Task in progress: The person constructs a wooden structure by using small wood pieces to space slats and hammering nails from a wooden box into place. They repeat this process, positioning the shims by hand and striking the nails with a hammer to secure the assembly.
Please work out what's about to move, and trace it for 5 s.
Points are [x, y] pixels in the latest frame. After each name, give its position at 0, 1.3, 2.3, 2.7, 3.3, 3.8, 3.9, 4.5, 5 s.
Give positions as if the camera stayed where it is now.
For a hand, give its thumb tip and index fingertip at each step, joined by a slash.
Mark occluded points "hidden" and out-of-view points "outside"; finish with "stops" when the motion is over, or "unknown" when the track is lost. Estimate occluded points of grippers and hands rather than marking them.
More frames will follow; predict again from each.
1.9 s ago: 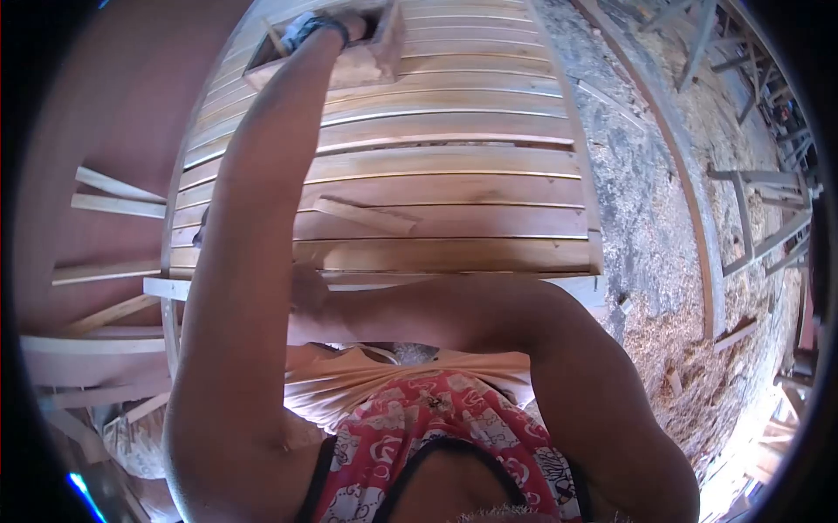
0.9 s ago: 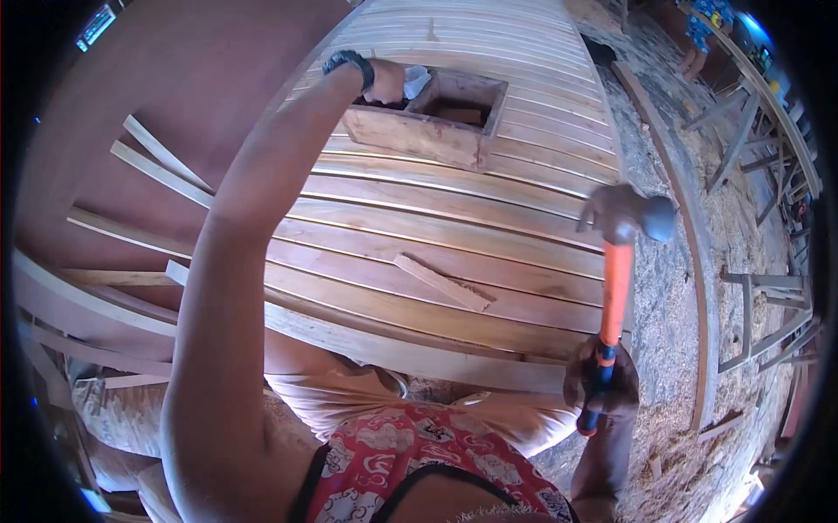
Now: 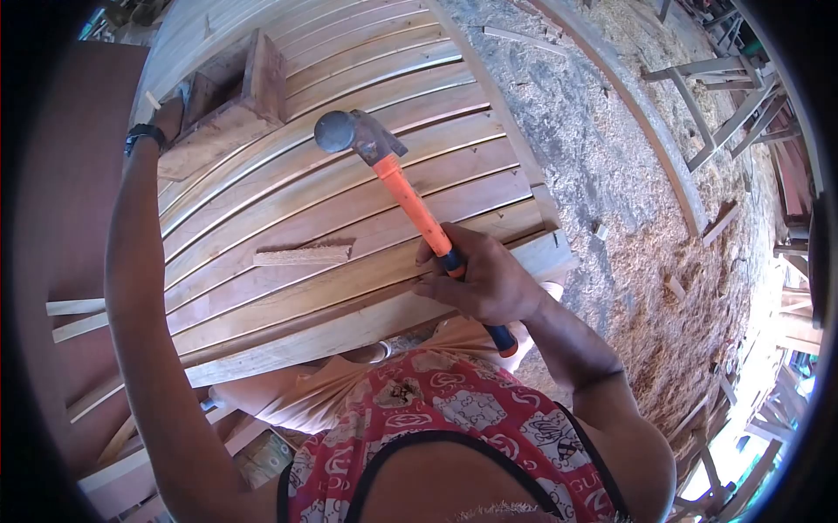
orange and blue claw hammer: [426, 225] [585, 137] [584, 107] [602, 113] [465, 244] [452, 238] stops
small thin wooden shim: [304, 256] [304, 256] [304, 256] [304, 256] [304, 256] [304, 256] [307, 253] [507, 95] [472, 89]
small metal nail: hidden [468, 80] [459, 91] [458, 91] [459, 98] stops
left hand: [178, 97]/[180, 104] [465, 88]/[461, 83] [461, 98]/[457, 91] [459, 100]/[452, 90] [370, 134]/[359, 104] [357, 141]/[351, 126] [355, 137]/[351, 125] [361, 143]/[348, 119] [359, 145]/[349, 118]
right hand: [425, 288]/[428, 261] [584, 178]/[591, 106] [589, 155]/[581, 86] [583, 161]/[582, 91] [493, 304]/[485, 222] [360, 262]/[341, 242] [344, 259]/[327, 244] [554, 89]/[538, 76] [492, 71]/[482, 65]

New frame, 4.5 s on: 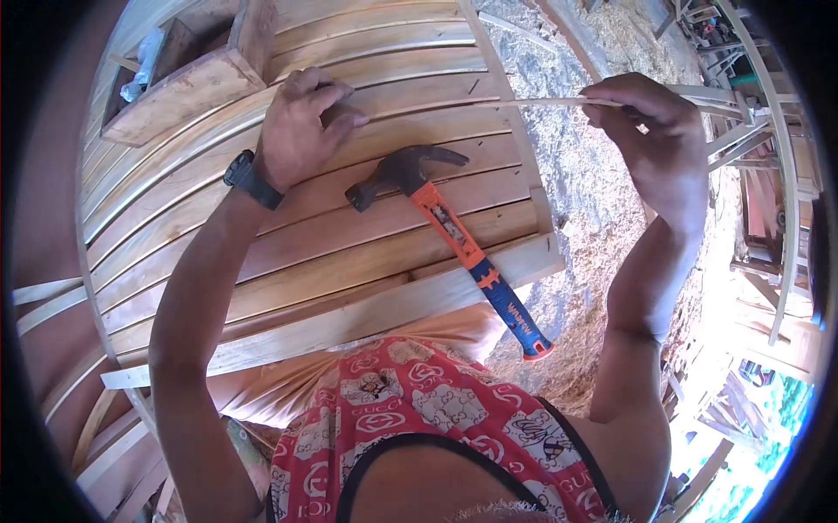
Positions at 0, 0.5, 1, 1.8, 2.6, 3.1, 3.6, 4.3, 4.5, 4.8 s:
orange and blue claw hammer: [461, 245] [461, 245] [461, 245] [461, 245] [461, 245] [461, 245] [461, 245] [545, 228] [636, 136] [576, 140]
small thin wooden shim: [550, 102] [503, 83] [498, 83] [532, 34] [483, 77] [473, 78] [464, 76] stops
left hand: [357, 118]/[346, 89] [355, 120]/[348, 88] [356, 120]/[349, 90] [359, 120]/[353, 96] [358, 119]/[354, 94] [407, 105]/[430, 93] [438, 110]/[441, 94] [436, 110]/[437, 100] stops
right hand: [596, 109]/[586, 92] [530, 70]/[521, 61] [521, 73]/[511, 66] [540, 34]/[529, 20] [498, 72]/[492, 65] [482, 78]/[478, 74] [477, 76]/[470, 69] [558, 264]/[559, 235] [622, 192]/[632, 131] [587, 192]/[596, 124]

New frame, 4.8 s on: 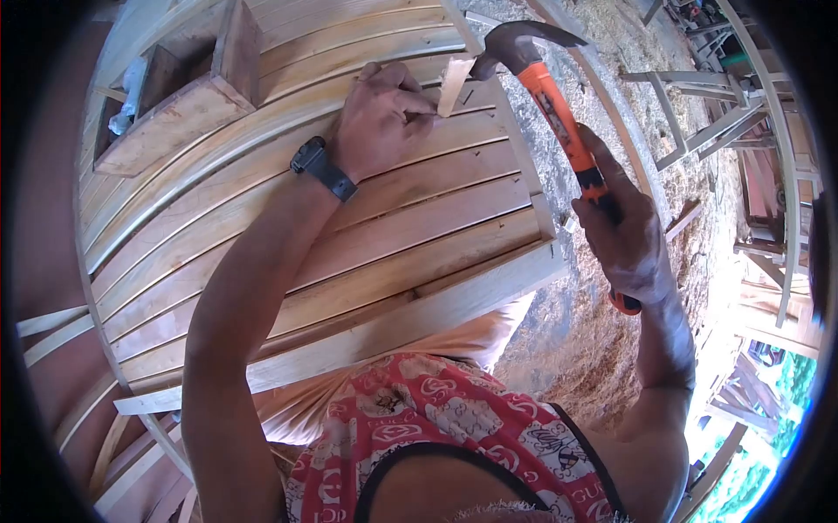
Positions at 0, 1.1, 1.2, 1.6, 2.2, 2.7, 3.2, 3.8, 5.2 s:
orange and blue claw hammer: [575, 150] [652, 136] [692, 143] [715, 160] [588, 154] [669, 163] [576, 177] [372, 309] [253, 349]
small thin wooden shim: [453, 86] [454, 87] [454, 87] [454, 87] [451, 86] [450, 85] [451, 84] [222, 123] [252, 172]
left hand: [428, 121]/[431, 114] [430, 120]/[430, 114] [430, 121]/[429, 114] [431, 122]/[430, 114] [427, 114]/[429, 112] [433, 120]/[429, 112] [434, 118]/[430, 110] [228, 195]/[231, 183] [252, 214]/[255, 202]
right hand: [588, 200]/[594, 129] [626, 197]/[642, 131] [629, 195]/[653, 132] [636, 203]/[671, 146] [598, 201]/[601, 138] [603, 201]/[620, 144] [577, 206]/[583, 146] [443, 329]/[432, 286] [169, 91]/[177, 75]

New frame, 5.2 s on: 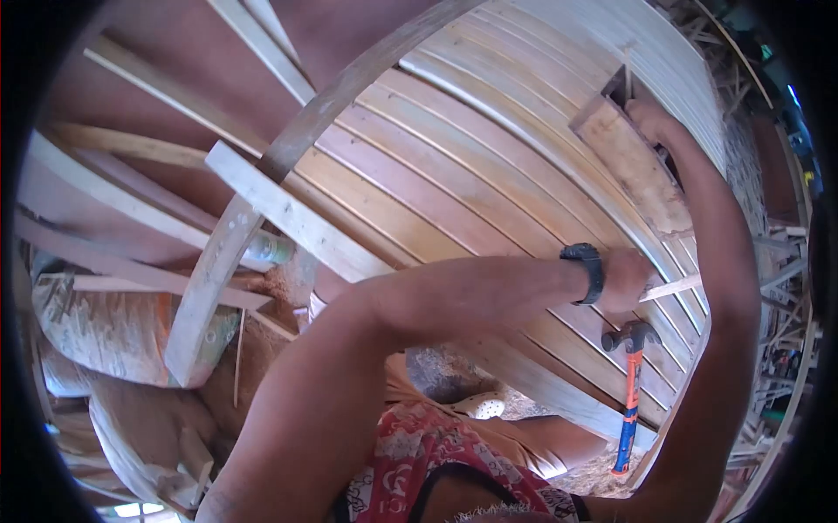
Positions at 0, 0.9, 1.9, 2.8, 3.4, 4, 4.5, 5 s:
orange and blue claw hammer: [632, 390] [632, 390] [638, 365] [614, 373] [469, 115] [429, 79] [480, 119] [478, 121]
small thin wooden shim: [668, 289] [543, 151] [415, 46] [433, 43] [438, 44] [447, 45] [454, 46] [434, 40]
small metal nail: hidden [544, 173] [402, 72] [419, 71] [422, 71] hidden hidden hidden
left hand: [636, 294]/[635, 288] [523, 184]/[537, 184] [401, 80]/[401, 82] [413, 72]/[414, 71] [420, 75]/[421, 75] [424, 79]/[426, 75] [409, 74]/[420, 72] [394, 67]/[411, 58]
right hand: [618, 127]/[623, 123] [552, 183]/[558, 182] [629, 369]/[642, 358] [619, 332]/[624, 331] [483, 183]/[489, 167] [473, 140]/[466, 83] [468, 158]/[458, 97] [450, 166]/[468, 106]

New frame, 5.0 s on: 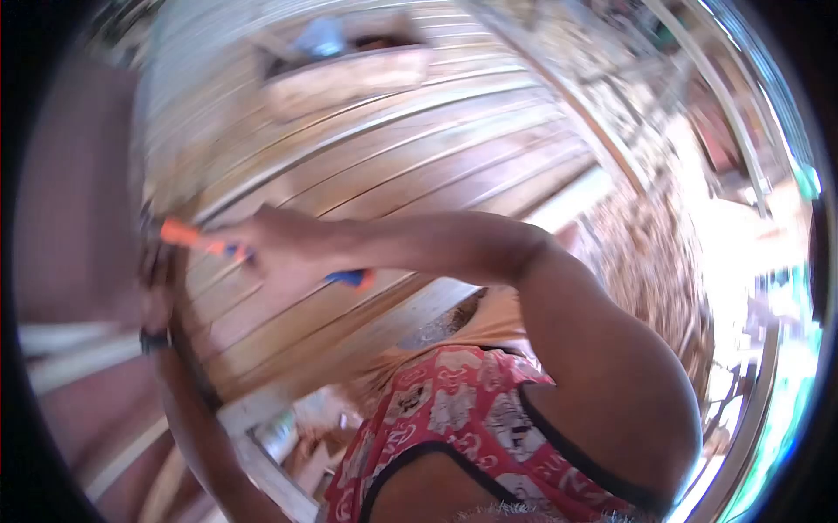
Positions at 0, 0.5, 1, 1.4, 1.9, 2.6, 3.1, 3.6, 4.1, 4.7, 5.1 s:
orange and blue claw hammer: [216, 246] [200, 251] [177, 259] [176, 252] [162, 255] [267, 265] [274, 271] stops
small thin wooden shim: [150, 214] [139, 231] [138, 247] [143, 250] [142, 229] [141, 244] [101, 261] [141, 254] [150, 265] [158, 248] [147, 267]
left hand: [160, 258]/[158, 239] [155, 260]/[154, 252] [159, 257]/[161, 249] [163, 258]/[161, 249] [163, 259]/[165, 250] [170, 274]/[162, 259] [113, 295]/[114, 282] [155, 279]/[152, 269] [172, 287]/[162, 270] [166, 274]/[151, 260] [168, 282]/[160, 265]
right hand: [248, 274]/[206, 235] [229, 271]/[186, 237] [205, 278]/[164, 248] [204, 269]/[167, 249] [185, 274]/[145, 243] [299, 285]/[253, 249] [301, 293]/[264, 253] [304, 292]/[264, 252] [302, 293]/[265, 253] stops

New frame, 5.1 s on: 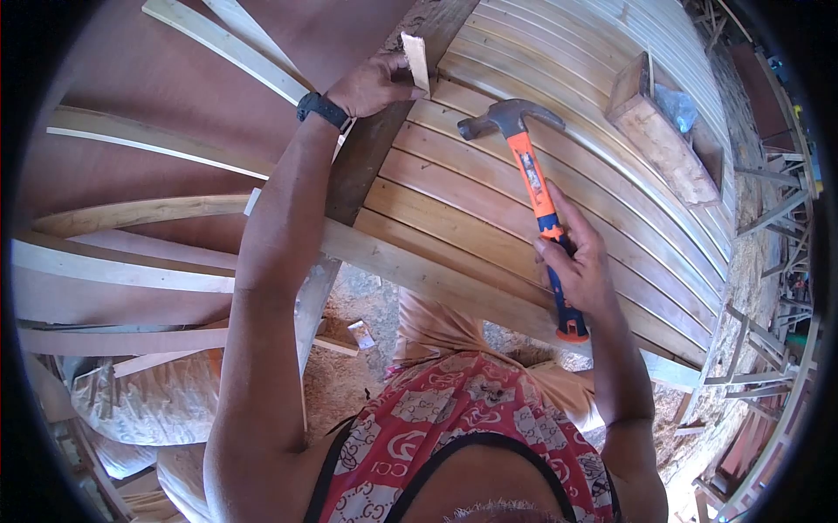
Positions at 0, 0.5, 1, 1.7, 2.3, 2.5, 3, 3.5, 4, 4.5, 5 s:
orange and blue claw hammer: [543, 209] [547, 135] [535, 98] [524, 119] [581, 90] [528, 123] [569, 91] [517, 119] [537, 145] [557, 258] [557, 258]
small thin wooden shim: [418, 64] [421, 65] [421, 64] [420, 63] [420, 62] [420, 62] [420, 62] [420, 61] [413, 51] [478, 40] [752, 284]
left hand: [421, 94]/[428, 76] [419, 95]/[429, 78] [417, 96]/[425, 81] [417, 95]/[423, 80] [416, 97]/[422, 82] [414, 98]/[423, 81] [415, 98]/[418, 86] [420, 93]/[422, 82] [419, 89]/[423, 80] [454, 78]/[464, 70] [690, 265]/[689, 250]
right hand: [541, 245]/[549, 188] [549, 176]/[547, 111] [535, 125]/[523, 70] [529, 147]/[516, 98] [560, 122]/[581, 61] [533, 149]/[523, 92] [547, 129]/[548, 79] [517, 138]/[521, 79] [538, 181]/[539, 117] [615, 257]/[623, 221] [752, 288]/[751, 280]

